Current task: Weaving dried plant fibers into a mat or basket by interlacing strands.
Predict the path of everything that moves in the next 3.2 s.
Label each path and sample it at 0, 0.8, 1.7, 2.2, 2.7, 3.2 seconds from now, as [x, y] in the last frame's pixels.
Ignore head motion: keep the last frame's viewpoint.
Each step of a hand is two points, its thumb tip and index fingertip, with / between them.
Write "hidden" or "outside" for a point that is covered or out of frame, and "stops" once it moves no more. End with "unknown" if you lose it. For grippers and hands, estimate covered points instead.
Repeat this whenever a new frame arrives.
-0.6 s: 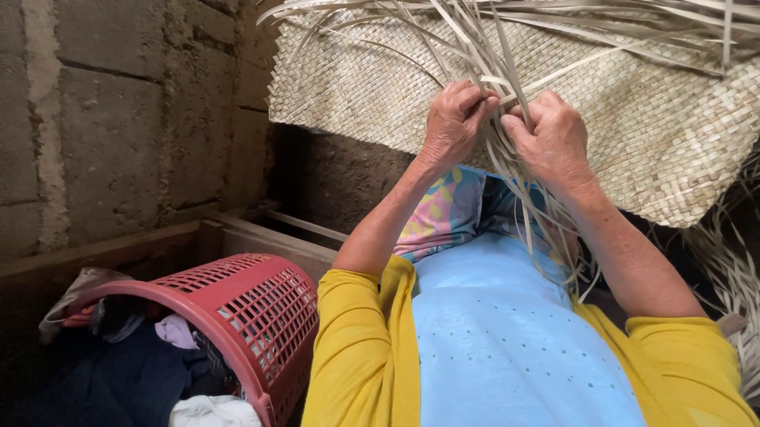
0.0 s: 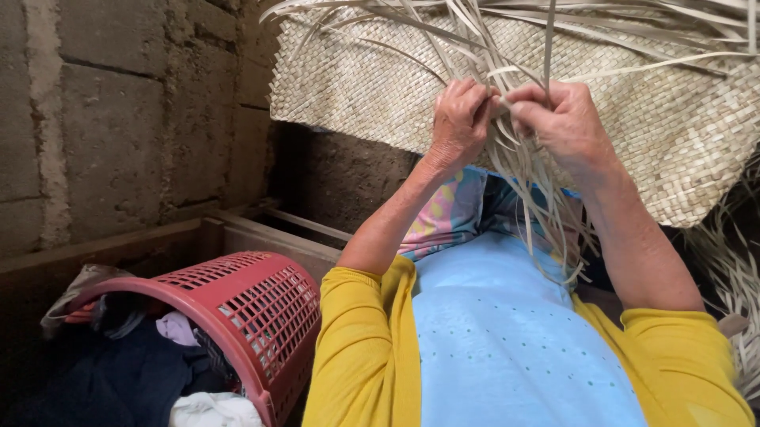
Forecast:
bunch of dried plant fiber strips: [502, 109] [498, 95] [509, 98] [508, 102] [506, 101] [505, 93]
right hand: [512, 113]/[500, 106] [506, 83]/[507, 88] [525, 95]/[535, 90] [512, 117]/[520, 121] [513, 106]/[505, 111] [513, 87]/[515, 79]

